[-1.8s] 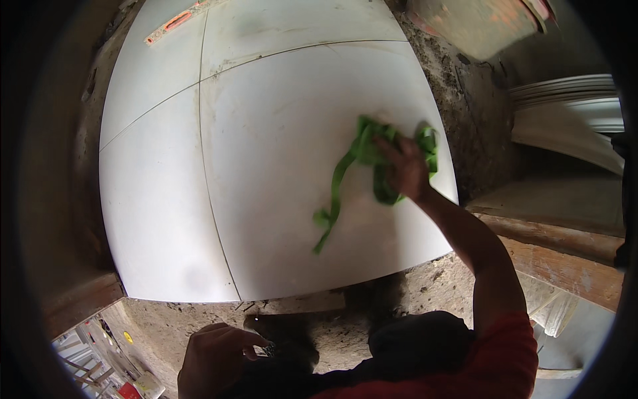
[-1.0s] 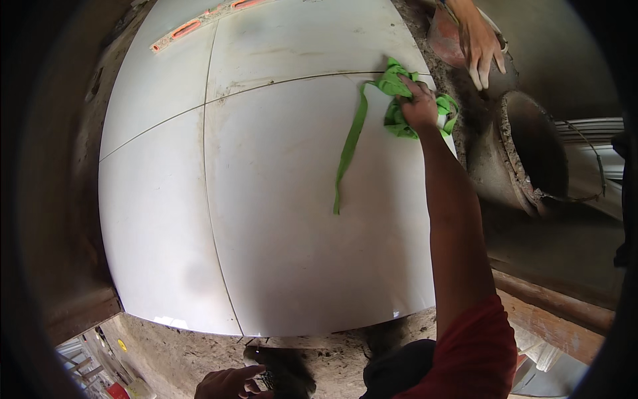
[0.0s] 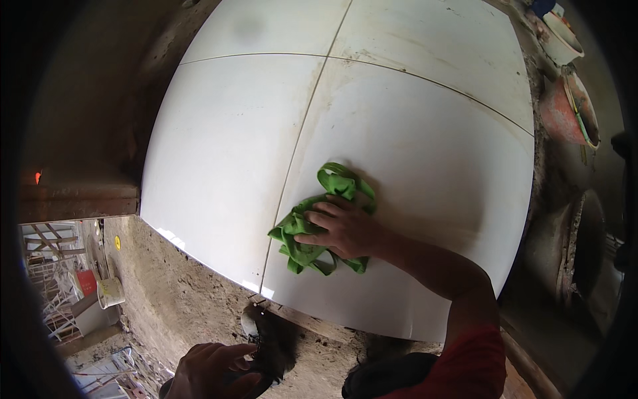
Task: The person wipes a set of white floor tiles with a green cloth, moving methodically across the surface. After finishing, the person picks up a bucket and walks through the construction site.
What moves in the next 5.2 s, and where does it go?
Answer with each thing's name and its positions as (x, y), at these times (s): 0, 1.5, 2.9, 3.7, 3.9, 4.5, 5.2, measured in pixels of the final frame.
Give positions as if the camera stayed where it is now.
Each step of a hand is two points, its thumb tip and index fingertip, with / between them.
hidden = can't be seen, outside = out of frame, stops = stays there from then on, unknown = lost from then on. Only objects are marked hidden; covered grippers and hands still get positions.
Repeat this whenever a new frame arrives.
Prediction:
green cloth: (317, 225) (323, 275) (437, 231) (460, 157) (370, 153) (366, 163) (449, 217)
left hand: (255, 373)/(251, 345) (228, 378)/(219, 352) outside/(254, 382) (250, 393)/(248, 369) outside/(261, 374) outside/(276, 386) (244, 382)/(247, 359)
right hand: (325, 218)/(299, 210) (338, 287)/(308, 283) (433, 243)/(439, 220) (448, 164)/(456, 140) (375, 165)/(368, 139) (364, 171)/(358, 144) (450, 223)/(467, 199)

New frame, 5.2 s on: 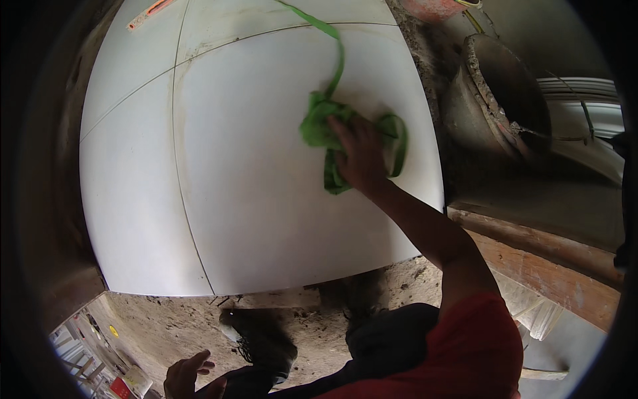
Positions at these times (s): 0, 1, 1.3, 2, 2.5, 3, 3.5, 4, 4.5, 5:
green cloth: (339, 135) (358, 208) (411, 141) (418, 151) (395, 174) (370, 238) (277, 269) (334, 105) (304, 233) (180, 232)
left hand: (219, 378)/(205, 351) (216, 384)/(201, 358) (217, 379)/(204, 350) (221, 387)/(208, 360) outside/(207, 373) (241, 398)/(215, 371) outside/(221, 376) outside/(222, 374) (248, 390)/(226, 359) outside/(229, 388)
right hand: (346, 141)/(345, 109) (370, 211)/(365, 184) (402, 159)/(418, 132) (410, 158)/(431, 139) (381, 192)/(387, 165) (375, 244)/(368, 223) (285, 283)/(260, 273) (331, 113)/(335, 83) (314, 242)/(285, 230) (192, 241)/(167, 241)

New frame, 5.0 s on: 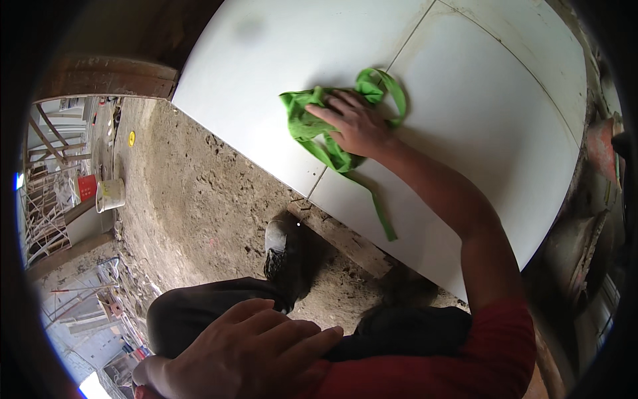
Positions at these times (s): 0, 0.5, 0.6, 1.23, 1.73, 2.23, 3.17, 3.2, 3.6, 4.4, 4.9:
green cloth: (329, 118) (384, 173) (358, 152) (419, 141) (495, 182) (439, 239) (517, 248) (506, 254) (537, 210) (494, 263) (484, 253)
left hand: (317, 376)/(335, 334) (320, 360)/(320, 315) (326, 365)/(329, 321) (329, 370)/(339, 332) (327, 365)/(340, 327) (351, 360)/(373, 317) (326, 317)/(362, 283) (328, 319)/(361, 284) (338, 324)/(368, 287) (337, 295)/(366, 259) (346, 294)/(373, 256)
right hand: (330, 135)/(308, 112) (384, 190)/(366, 163) (355, 168)/(338, 142) (411, 156)/(408, 125) (490, 197)/(500, 170) (430, 257)/(439, 233) (499, 253)/(528, 248) (490, 258)/(520, 252) (527, 212)/(550, 207) (482, 262)/(509, 264) (470, 258)/(499, 247)

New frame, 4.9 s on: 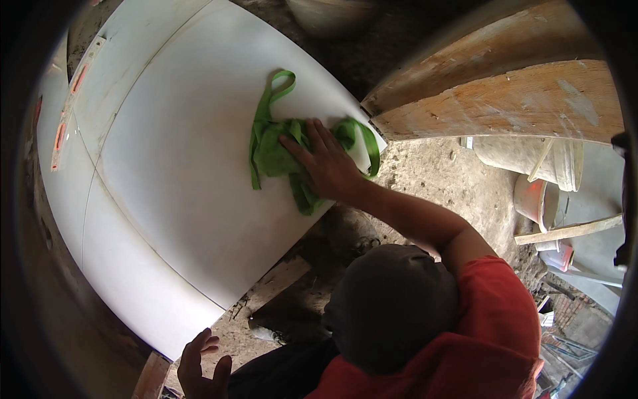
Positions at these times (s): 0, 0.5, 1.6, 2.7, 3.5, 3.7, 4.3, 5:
green cloth: (295, 152) (346, 175) (331, 182) (226, 197) (209, 232) (168, 174) (193, 41) (213, 181)
left hand: (227, 356)/(206, 330) (226, 357)/(206, 330) (231, 367)/(206, 341) (238, 359)/(212, 332) (236, 373)/(208, 339) (238, 368)/(212, 332) unknown
right hand: (302, 167)/(286, 133) (348, 194)/(343, 155) (340, 202)/(330, 163) (254, 203)/(219, 198) (225, 231)/(193, 240) (186, 179)/(155, 183) (195, 47)/(185, 30) (233, 181)/(195, 177)

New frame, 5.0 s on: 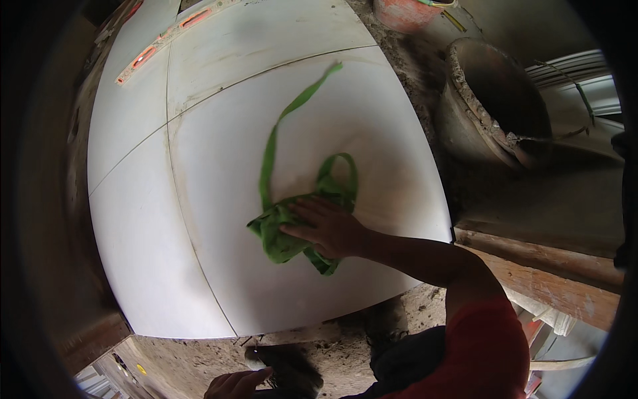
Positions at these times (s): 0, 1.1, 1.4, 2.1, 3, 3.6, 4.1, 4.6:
green cloth: (299, 225) (309, 151) (375, 75) (372, 62) (344, 91) (250, 134) (330, 97) (305, 248)
left hand: outside/(266, 371) outside/(256, 372) outside/(240, 383) (250, 396)/(234, 372) (248, 395)/(233, 372) outside/(237, 377) outside/(240, 378) outside/(255, 391)
right hand: (315, 234)/(286, 214) (321, 155)/(303, 122) (376, 84)/(383, 59) (371, 72)/(385, 54) (353, 102)/(354, 72) (258, 146)/(249, 115) (323, 113)/(330, 83) (327, 247)/(298, 229)

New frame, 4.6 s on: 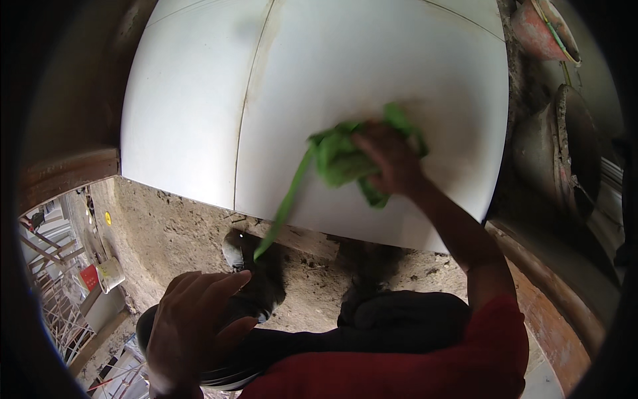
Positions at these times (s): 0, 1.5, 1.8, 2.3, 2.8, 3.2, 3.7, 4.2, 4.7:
green cloth: (357, 156) (405, 218) (415, 155) (251, 183) (407, 156) (473, 148) (471, 167) (470, 171) (473, 182)
left hand: (257, 324)/(244, 274) (232, 336)/(224, 285) (237, 350)/(228, 296) (243, 351)/(257, 333) (232, 356)/(240, 331) (220, 335)/(216, 294) (219, 257)/(218, 204) (246, 227)/(240, 174) (247, 223)/(240, 174)
right hand: (374, 168)/(364, 133) (414, 229)/(406, 202) (415, 182)/(412, 141) (257, 207)/(237, 186) (399, 180)/(392, 151) (461, 139)/(479, 124) (467, 164)/(481, 147) (467, 172)/(481, 152) (468, 178)/(488, 159)

